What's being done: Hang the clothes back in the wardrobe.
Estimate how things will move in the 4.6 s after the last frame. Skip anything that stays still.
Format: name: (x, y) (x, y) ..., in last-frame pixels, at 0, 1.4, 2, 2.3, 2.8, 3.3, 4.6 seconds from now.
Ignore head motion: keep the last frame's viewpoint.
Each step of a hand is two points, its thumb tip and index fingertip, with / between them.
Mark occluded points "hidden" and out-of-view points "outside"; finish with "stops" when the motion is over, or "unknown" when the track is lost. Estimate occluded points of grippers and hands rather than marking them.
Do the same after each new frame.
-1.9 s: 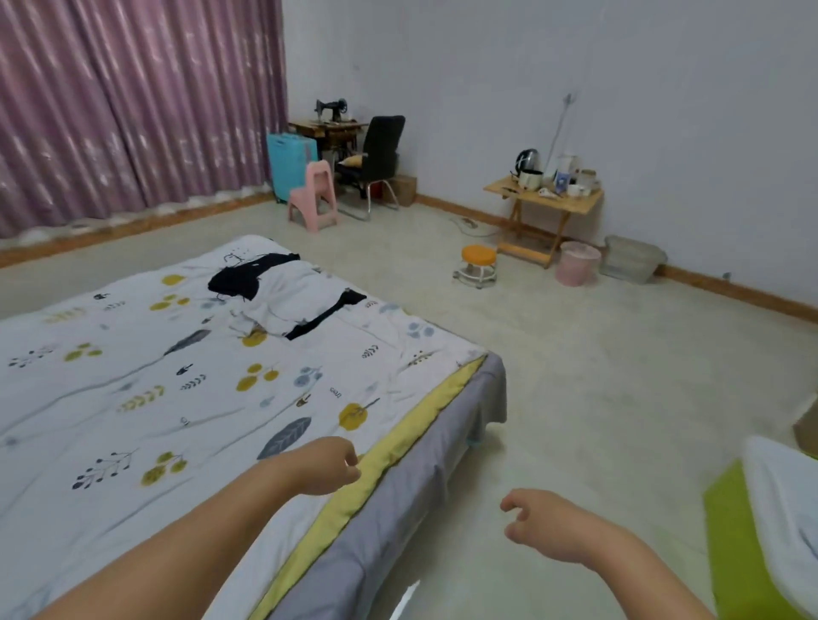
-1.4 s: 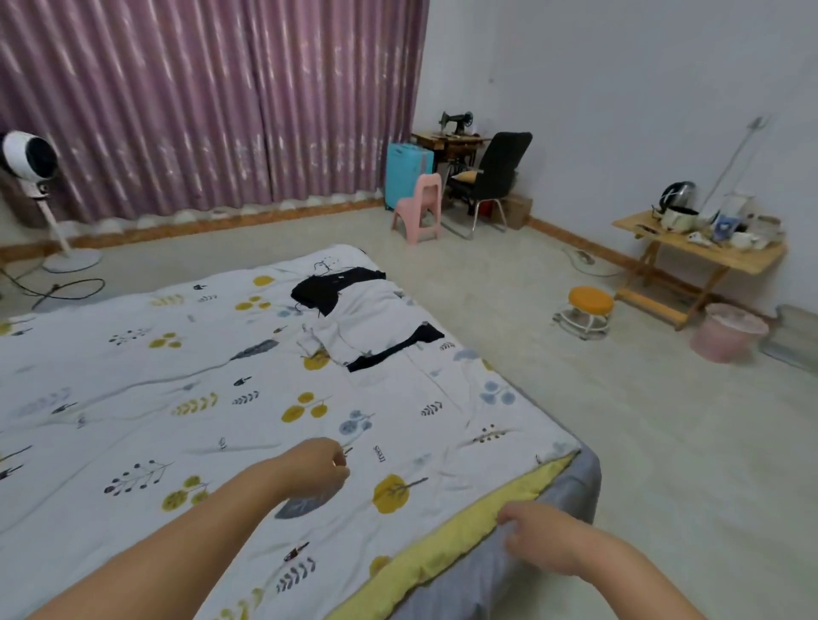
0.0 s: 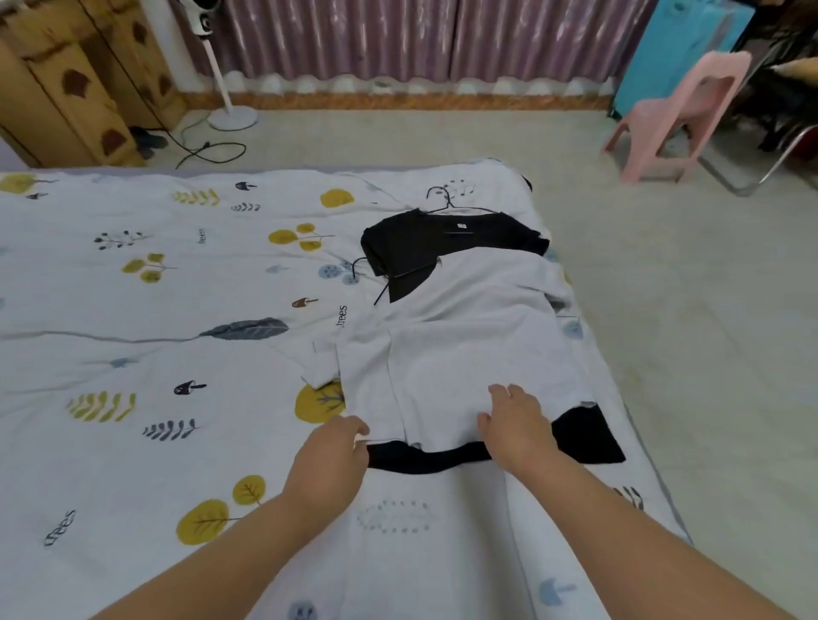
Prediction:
white T-shirt on hanger: (454, 348) (437, 325) (439, 358) (432, 374) (384, 265) hidden hidden
black T-shirt on hanger: (435, 240) (456, 227) (471, 257) (465, 271) outside hidden hidden
left hand: (359, 433)/(367, 418) (393, 236)/(389, 233) (414, 295)/(396, 284) (407, 307)/(388, 318) (160, 44)/(147, 102) unknown
right hand: (484, 405)/(491, 382) (457, 324)/(471, 307) (464, 322)/(474, 322) (456, 364)/(467, 347) outside unknown

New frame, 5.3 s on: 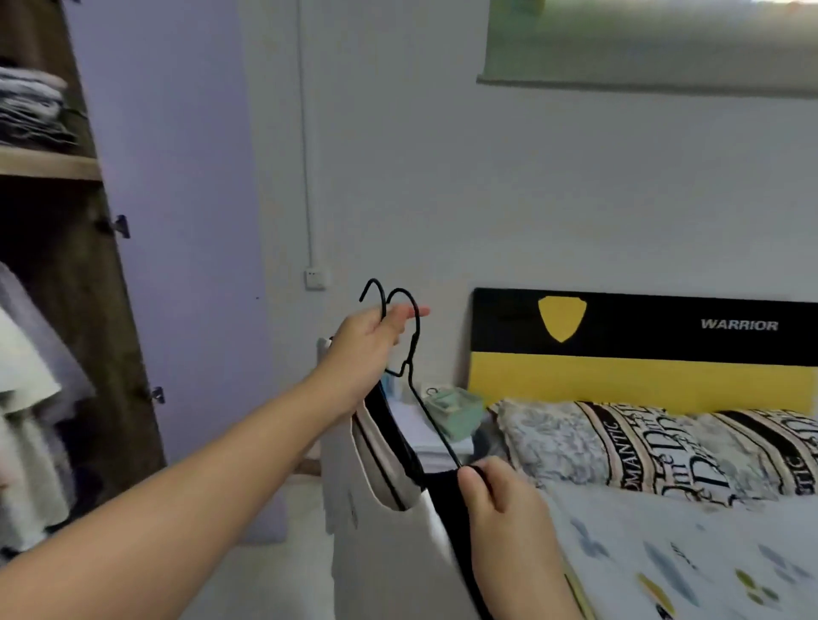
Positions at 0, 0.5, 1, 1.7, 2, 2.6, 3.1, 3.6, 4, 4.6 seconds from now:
white T-shirt on hanger: (390, 550) (324, 468) (242, 408) (177, 338) (167, 309) (85, 292) (42, 286) (22, 300) (9, 312) (24, 316)
black T-shirt on hanger: (450, 518) (335, 387) (258, 354) (197, 286) (167, 268) (107, 262) (68, 264) (40, 276) (36, 279) (47, 284)
left hand: (408, 296)/(433, 307) (284, 294)/(300, 295) (187, 272)/(199, 283) (190, 281)/(187, 287) (184, 279)/(183, 275) (95, 264)/(98, 253) (22, 235)/(27, 239) outside outside (15, 255)/outside
right hand: (462, 456)/(464, 490) (364, 415)/(378, 437) (256, 363)/(285, 364) (194, 305)/(188, 298) (168, 291)/(169, 281) (96, 264)/(84, 261) (55, 250)/(47, 237) (14, 254)/outside (15, 254)/outside (34, 256)/(24, 242)

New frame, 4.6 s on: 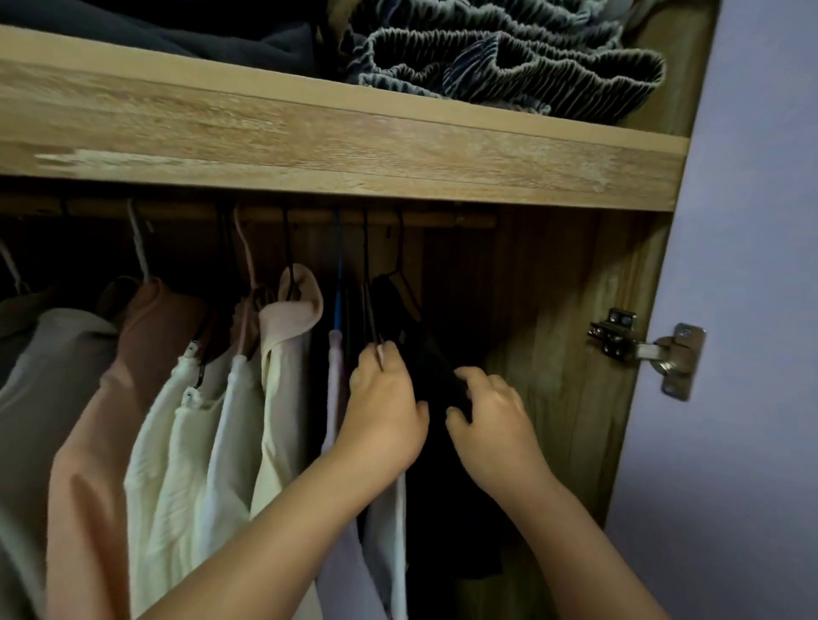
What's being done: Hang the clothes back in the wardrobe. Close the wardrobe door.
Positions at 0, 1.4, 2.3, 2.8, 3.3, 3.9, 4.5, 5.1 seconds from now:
white T-shirt on hanger: (387, 531) (396, 501) (396, 501) hidden hidden hidden hidden hidden
white and lilac wardrobe door: (741, 358) (741, 358) outside (504, 522) (430, 474) (446, 479) stops
left hand: (422, 388)/(390, 325) outside outside outside outside unknown

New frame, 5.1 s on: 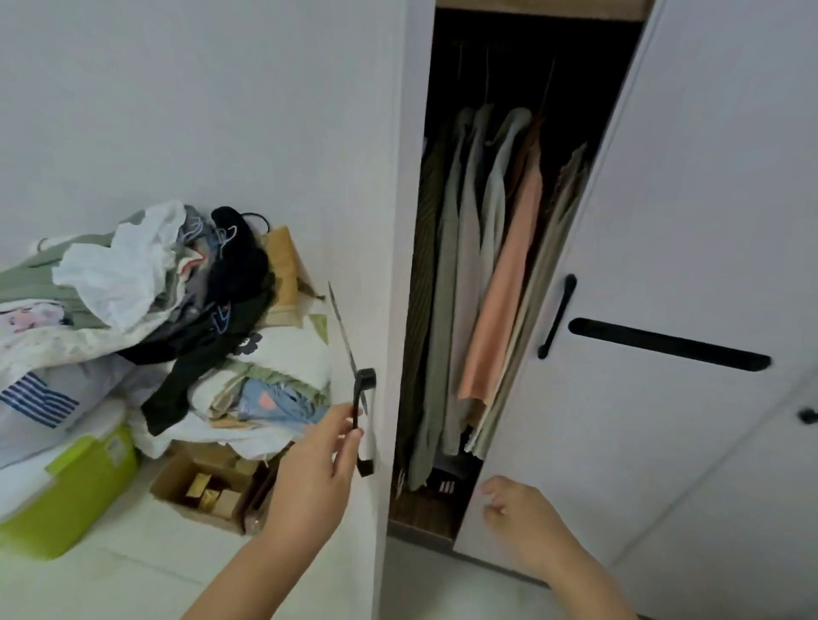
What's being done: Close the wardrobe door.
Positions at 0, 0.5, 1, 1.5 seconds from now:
white and lilac wardrobe door: (364, 281) (461, 250) (462, 236) (443, 226)
left hand: (358, 426)/(365, 410) (503, 354)/(504, 364) (524, 308)/(524, 316) (524, 307)/(519, 314)
right hand: (481, 500)/(473, 486) (610, 465)/(596, 450) (621, 439)/(608, 428) (590, 415)/(583, 404)

